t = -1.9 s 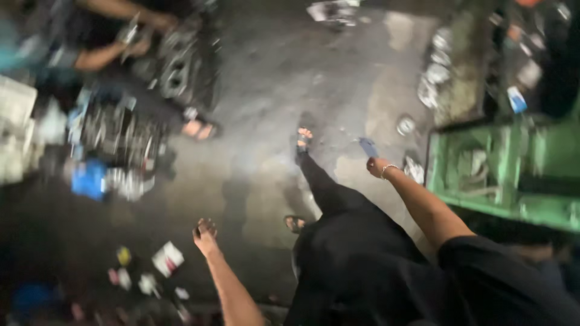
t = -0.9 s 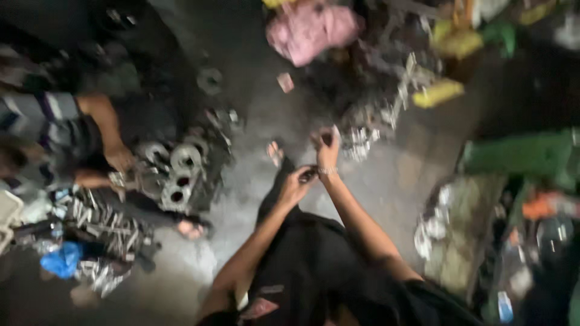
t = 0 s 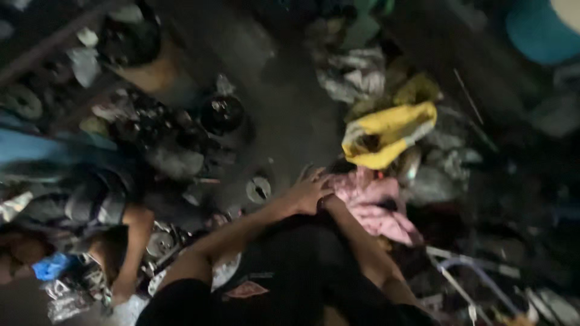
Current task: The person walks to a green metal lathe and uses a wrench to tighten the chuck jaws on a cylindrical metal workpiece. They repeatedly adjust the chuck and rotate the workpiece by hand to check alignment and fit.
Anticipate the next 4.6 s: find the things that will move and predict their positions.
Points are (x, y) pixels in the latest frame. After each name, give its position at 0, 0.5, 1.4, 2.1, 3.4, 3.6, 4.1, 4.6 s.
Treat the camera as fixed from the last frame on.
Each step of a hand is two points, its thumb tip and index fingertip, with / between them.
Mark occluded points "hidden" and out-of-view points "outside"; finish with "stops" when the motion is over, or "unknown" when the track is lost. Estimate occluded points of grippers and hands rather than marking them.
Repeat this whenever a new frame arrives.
left hand: (316, 208)/(333, 191) (294, 109)/(289, 87) outside outside outside outside outside outside
right hand: (299, 185)/(298, 177) (270, 101)/(267, 101) outside outside outside outside outside outside

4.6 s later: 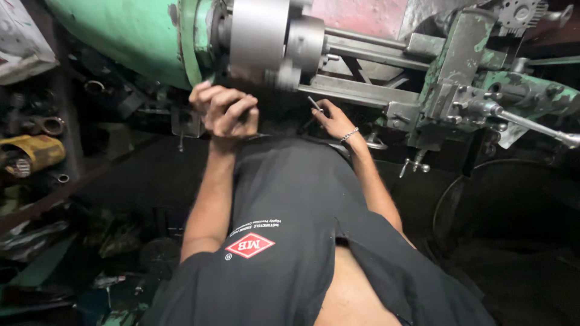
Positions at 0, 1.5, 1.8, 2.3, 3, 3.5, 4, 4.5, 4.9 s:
T-handle chuck wrench: (317, 106) (356, 84) (369, 72) (391, 41) (361, 59) (374, 72) (366, 79) (371, 51) (345, 67)
round steel lathe chuck: (272, 41) (275, 53) (273, 54) (272, 66) (272, 66) (272, 66) (274, 70) (273, 70) (279, 71)
left hand: (252, 103)/(251, 102) (253, 21)/(238, 17) (262, 65)/(237, 43) (212, 129)/(193, 117) (206, 129)/(172, 115) (215, 119)/(199, 107) (237, 99)/(233, 91) (229, 93)/(216, 81) (200, 139)/(165, 126)
right hand: (312, 112)/(314, 109) (357, 100)/(358, 97) (357, 79)/(362, 73) (373, 42)/(377, 33) (350, 67)/(352, 57) (368, 78)/(367, 70) (359, 84)/(359, 76) (365, 59)/(366, 49) (347, 75)/(348, 65)

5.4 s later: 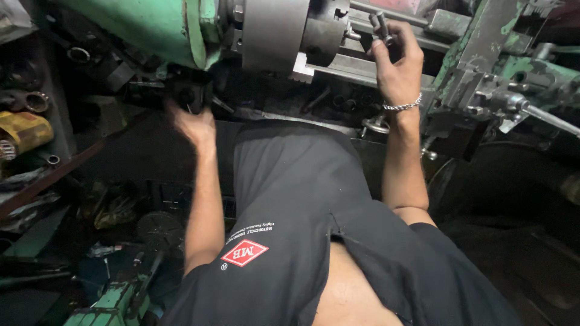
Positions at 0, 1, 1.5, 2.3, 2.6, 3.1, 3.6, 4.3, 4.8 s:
T-handle chuck wrench: (381, 30) (384, 53) (383, 38) (379, 34) (365, 45) (377, 41) (390, 47) (392, 61) (396, 66)
left hand: (207, 100)/(167, 87) (229, 61)/(226, 50) (247, 75)/(232, 63) (257, 56)/(234, 49) (258, 58)/(237, 50) (227, 101)/(214, 90) (205, 113)/(168, 94) (225, 90)/(225, 85) (260, 31)/(246, 1)
right hand: (375, 42)/(380, 30) (377, 58)/(380, 49) (378, 47)/(381, 37) (374, 42)/(378, 32) (365, 51)/(369, 39) (371, 52)/(376, 39) (383, 52)/(389, 44) (386, 66)/(389, 59) (389, 72)/(393, 65)

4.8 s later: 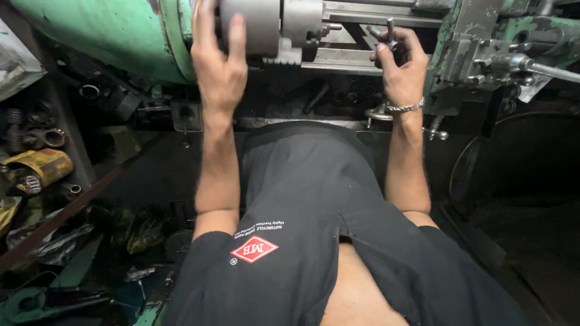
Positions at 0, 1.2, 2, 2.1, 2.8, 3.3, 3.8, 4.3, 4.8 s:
T-handle chuck wrench: (387, 37) (364, 29) (370, 13) (354, 15) outside (287, 12) (298, 74) (298, 74) (284, 81)
round steel lathe chuck: (268, 29) (265, 41) (266, 40) (266, 39) (260, 26) (254, 6) (256, 15) (257, 16) (259, 20)
left hand: (236, 21)/outside (239, 82)/(234, 83) (237, 94)/(241, 90) (237, 94)/(240, 89) (231, 97)/(237, 90) (256, 55)/(267, 41) (255, 81)/(273, 78) (258, 87)/(273, 83) (261, 92)/(256, 94)
right hand: (380, 44)/(382, 36) (359, 37)/(360, 29) (361, 21)/(364, 10) (352, 27)/(355, 15) outside (300, 33)/(292, 3) outside outside (293, 99)/(293, 66)

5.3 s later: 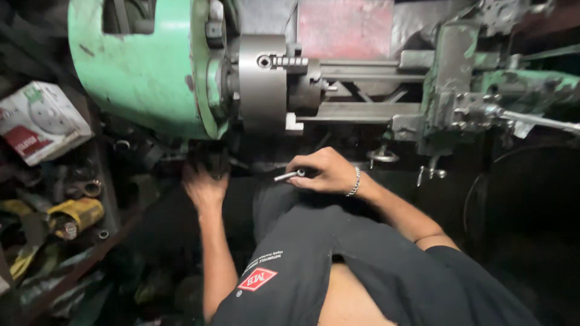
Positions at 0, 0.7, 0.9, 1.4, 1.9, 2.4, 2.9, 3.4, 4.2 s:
T-handle chuck wrench: (295, 174) (311, 167) (315, 171) (317, 175) (365, 101) (386, 58) (367, 88) (359, 88) (378, 93)
left hand: (227, 170)/(195, 155) (236, 149)/(227, 146) (246, 144)/(244, 146) (258, 130)/(247, 122) (263, 134)/(249, 121) (244, 134)/(233, 134) (230, 171)/(197, 158) (228, 160)/(197, 157) (252, 146)/(250, 143)
right hand: (292, 183)/(290, 174) (308, 175)/(306, 166) (312, 180)/(312, 170) (314, 184)/(314, 174) (365, 108)/(367, 100) (377, 66)/(381, 59) (361, 93)/(364, 82) (358, 92)/(362, 82) (375, 100)/(379, 91)

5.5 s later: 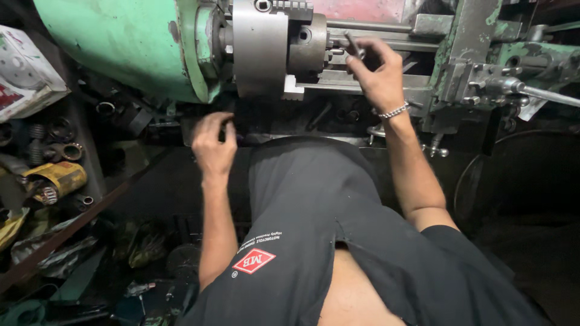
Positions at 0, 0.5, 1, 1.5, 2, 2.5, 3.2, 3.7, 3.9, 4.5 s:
T-handle chuck wrench: (353, 47) (374, 39) (382, 51) (375, 57) (345, 47) (341, 33) (304, 47) (309, 57) (310, 74) (324, 83)
round steel lathe chuck: (274, 47) (274, 47) (274, 47) (274, 47) (279, 36) (275, 34) (280, 28) stops
left hand: (230, 125)/(221, 113) (222, 132)/(183, 119) (236, 124)/(235, 116) (237, 105)/(232, 100) (253, 18)/outside (259, 88)/(255, 96) (289, 53)/(293, 44) (282, 72)/(301, 60) (282, 93)/(303, 83) (287, 93)/(310, 79)
right hand: (353, 56)/(356, 42) (369, 48)/(373, 36) (375, 58)/(379, 47) (371, 68)/(376, 55) (351, 57)/(354, 42) (345, 47)/(346, 29) (315, 59)/(306, 39) (316, 76)/(309, 45) (328, 89)/(310, 48) (396, 40)/outside

